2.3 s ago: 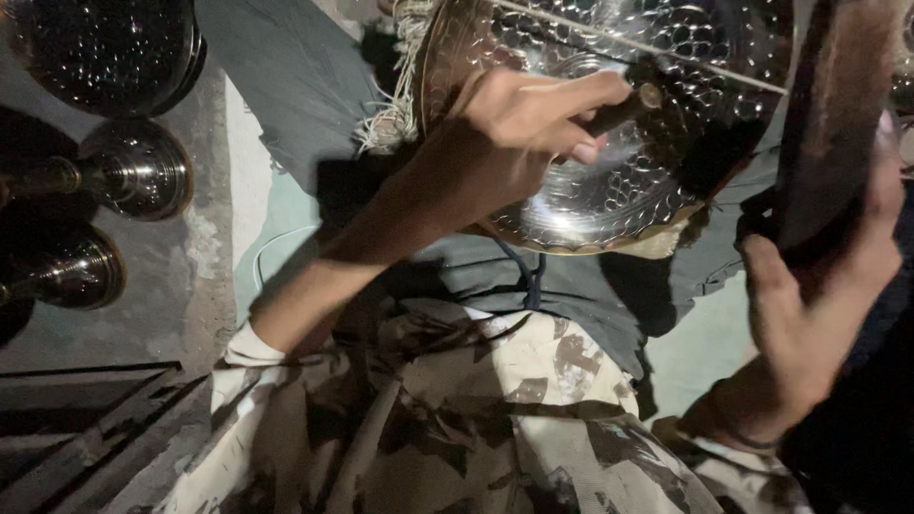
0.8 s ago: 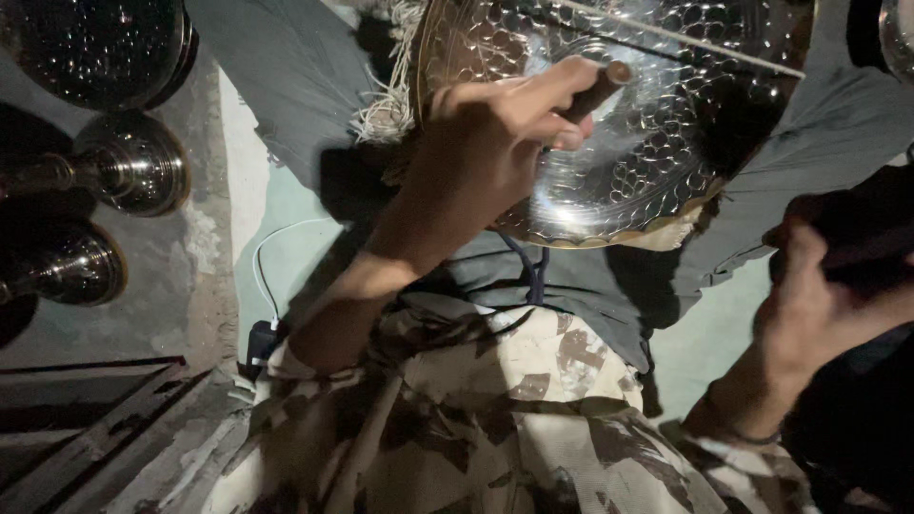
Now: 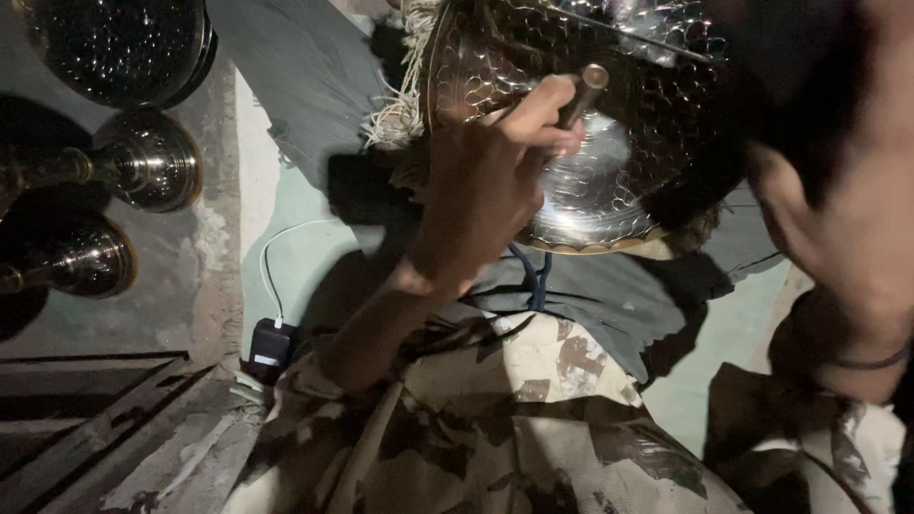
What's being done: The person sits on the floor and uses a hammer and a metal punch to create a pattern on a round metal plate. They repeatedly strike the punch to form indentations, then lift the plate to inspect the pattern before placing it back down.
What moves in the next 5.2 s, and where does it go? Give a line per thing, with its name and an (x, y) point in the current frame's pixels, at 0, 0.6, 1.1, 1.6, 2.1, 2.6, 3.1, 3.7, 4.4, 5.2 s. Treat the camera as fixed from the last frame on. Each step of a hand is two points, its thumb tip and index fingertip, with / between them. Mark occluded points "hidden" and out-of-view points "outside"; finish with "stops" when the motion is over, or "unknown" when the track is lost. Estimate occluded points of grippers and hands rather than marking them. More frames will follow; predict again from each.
metal punch: (577, 104) (616, 118) (654, 159) (644, 157) (627, 138) (616, 130) (630, 182) (598, 123) (593, 119) (563, 117)
wooden mallet stick: (800, 71) (871, 155) (866, 253) (855, 248) (864, 196) (865, 239) (844, 271) (858, 200) (742, 108) (733, 43)
left hand: (568, 111)/(577, 80) (598, 109)/(641, 89) (620, 137)/(696, 127) (618, 166)/(666, 140) (588, 116)/(645, 104) (593, 139)/(613, 117) (604, 167)/(661, 170) (575, 128)/(610, 96) (581, 135)/(599, 102) (572, 151)/(555, 93)
right hand: (754, 154)/(801, 6) (765, 221)/outside (768, 258)/(912, 248) (738, 248)/(883, 185) (740, 255)/(829, 166) (789, 251)/(860, 175) (711, 300)/(782, 241) (738, 263)/(865, 213) (782, 217)/(816, 88) (751, 170)/(699, 15)

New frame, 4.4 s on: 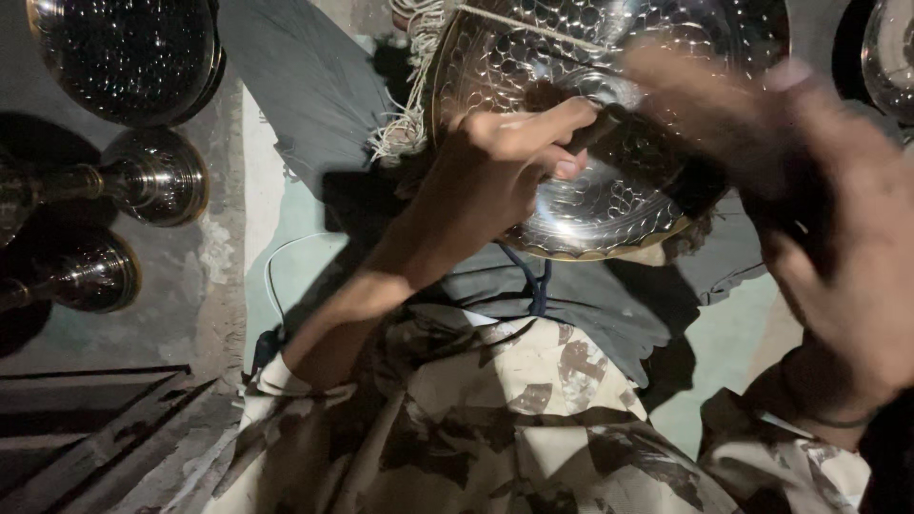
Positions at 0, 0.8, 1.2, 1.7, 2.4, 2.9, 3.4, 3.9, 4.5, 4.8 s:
metal punch: (588, 133) (560, 132) (521, 135) (607, 149) (619, 170) (568, 152) (540, 149) (575, 146) (589, 149) (612, 170)
wooden mallet stick: (728, 121) (716, 62) (749, 103) (831, 155) (792, 133) (642, 122) (679, 57) (802, 90) (827, 100) (698, 177)
left hand: (577, 148)/(594, 117) (569, 163)/(552, 109) (538, 137)/(535, 106) (579, 158)/(605, 136) (598, 186)/(626, 157) (557, 166)/(573, 137) (532, 193)/(543, 132) (545, 153)/(571, 125) (564, 151)/(588, 135) (593, 177)/(621, 156)
right hand: (770, 224)/(795, 102) (739, 179)/(685, 37) (740, 204)/(786, 63) (746, 195)/(844, 176) (737, 243)/(839, 131) (732, 206)/(712, 81) (760, 210)/(657, 111) (734, 170)/(833, 60) (770, 150)/(854, 27) (732, 287)/(767, 182)

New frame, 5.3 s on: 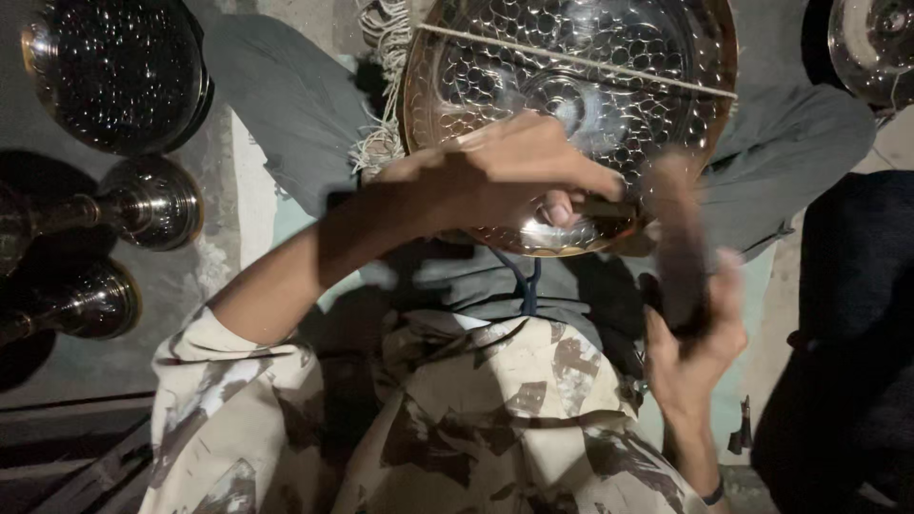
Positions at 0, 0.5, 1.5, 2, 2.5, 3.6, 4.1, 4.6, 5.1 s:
metal punch: (600, 208) (602, 208) (501, 154) (532, 153) (529, 145) (585, 162) (600, 200) (601, 230) (546, 155)
wooden mallet stick: (680, 243) (790, 235) (556, 71) (658, 52) (767, 37) (699, 146) (771, 217) (662, 241) (843, 196)
left hand: (570, 184)/(616, 190) (572, 208)/(617, 194) (503, 181)/(500, 161) (534, 158)/(544, 122) (525, 159)/(538, 156) (555, 181)/(582, 147) (578, 210)/(615, 186) (578, 232)/(597, 222) (543, 172)/(551, 147)
right hand: (644, 301)/(721, 254) (681, 278)/(793, 254) (666, 164)/(611, 48) (697, 157)/(697, 9) (661, 115)/outside (714, 236)/(764, 113) (665, 281)/(761, 234) (637, 299)/(696, 247) (772, 195)/(901, 156)

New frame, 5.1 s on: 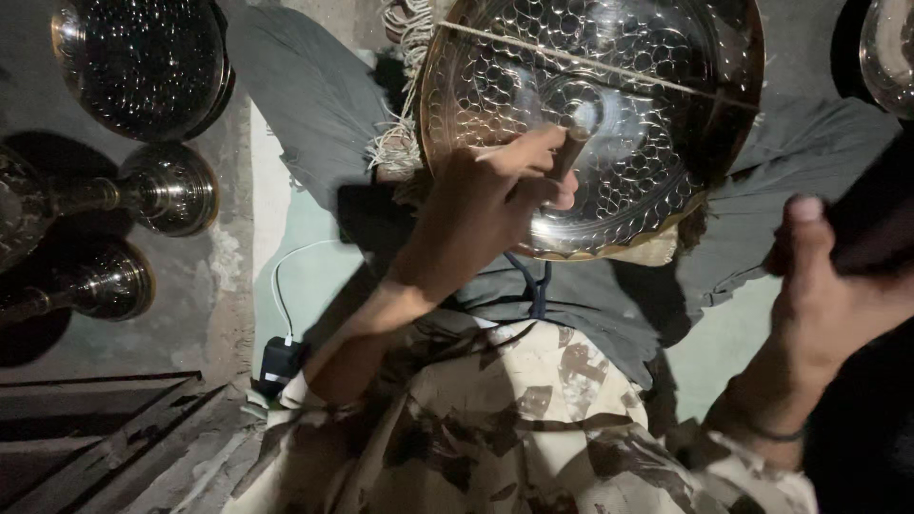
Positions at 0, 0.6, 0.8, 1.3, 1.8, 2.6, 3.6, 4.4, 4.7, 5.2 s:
metal punch: (564, 158) (562, 156) (536, 164) (535, 161) (542, 161) (618, 202) (540, 165) (613, 163) (648, 202) (644, 231)
wooden mallet stick: (871, 214) (710, 72) (637, 49) (622, 52) (610, 72) (832, 214) (612, 70) (766, 107) (727, 202) (751, 247)
left hand: (560, 176)/(570, 151) (553, 168)/(568, 144) (545, 174)/(543, 171) (550, 180)/(533, 160) (555, 177)/(545, 167) (600, 223)/(631, 189) (561, 180)/(543, 156) (611, 190)/(626, 152) (601, 207)/(660, 176) (616, 221)/(663, 219)
right hand: (795, 210)/outside (732, 194)/(666, 82) (739, 163)/(665, 64) (721, 150)/(678, 3) (751, 176)/(664, 78) (706, 293)/(776, 222) (738, 158)/(673, 50) (777, 236)/(775, 124) (738, 274)/(823, 207) (700, 301)/(815, 276)

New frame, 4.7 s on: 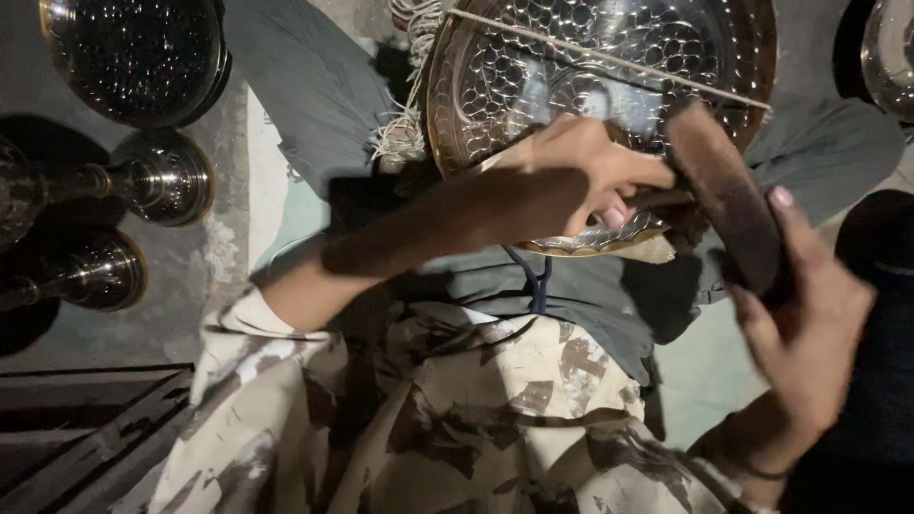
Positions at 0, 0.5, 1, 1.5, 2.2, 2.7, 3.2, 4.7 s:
metal punch: (651, 198) (646, 228) (633, 257) (642, 189) (573, 158) (618, 153) (662, 201) (662, 248)
wooden mallet stick: (730, 200) (750, 246) (807, 310) (826, 279) (640, 116) (756, 86) (748, 216) (816, 260)
left hand: (603, 203)/(663, 173) (619, 217)/(666, 217) (620, 234)/(674, 246) (647, 180)/(693, 176) (584, 172)/(576, 128) (614, 173)/(626, 132) (636, 201)/(688, 171) (623, 229)/(649, 253)
right hand: (738, 273)/(826, 206) (698, 298)/(814, 275) (686, 314)/(816, 345) (692, 297)/(828, 314) (783, 157)/(742, 46) (794, 211)/(770, 83) (746, 268)/(842, 217) (700, 288)/(807, 283)

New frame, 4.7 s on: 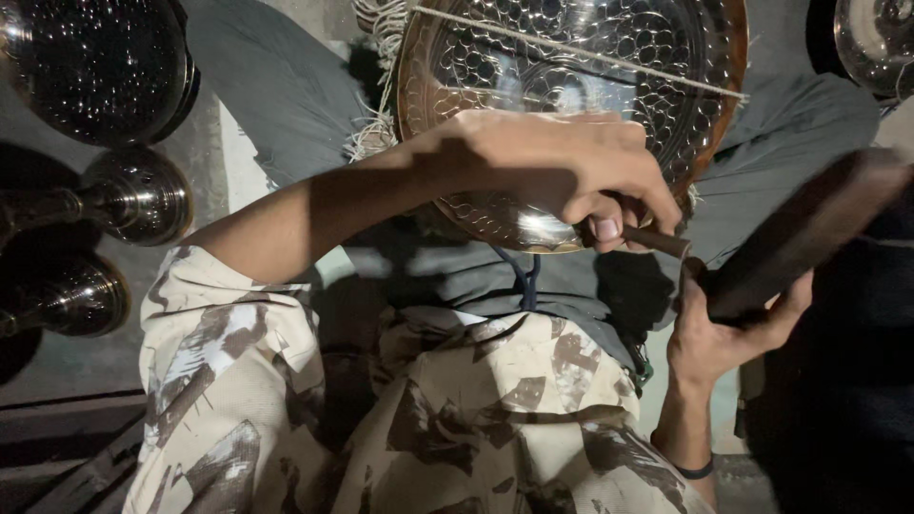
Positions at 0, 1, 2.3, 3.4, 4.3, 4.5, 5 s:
metal punch: (647, 237) (608, 157) (653, 170) (664, 237) (657, 245) (656, 232) (650, 200)
wooden mallet stick: (800, 238) (846, 196) (832, 137) (801, 249) (810, 294) (821, 272) (726, 201)
left hand: (608, 221)/(635, 243) (621, 176)/(641, 136) (614, 185)/(648, 144) (649, 222)/(673, 229) (638, 216)/(679, 223) (655, 225)/(678, 224) (623, 190)/(664, 183)
right hand: (688, 273)/(793, 262) (726, 257)/(884, 227) (764, 238)/(831, 114) (670, 281)/(772, 274) (698, 292)/(810, 294) (701, 297)/(830, 299) (709, 282)/(775, 219)

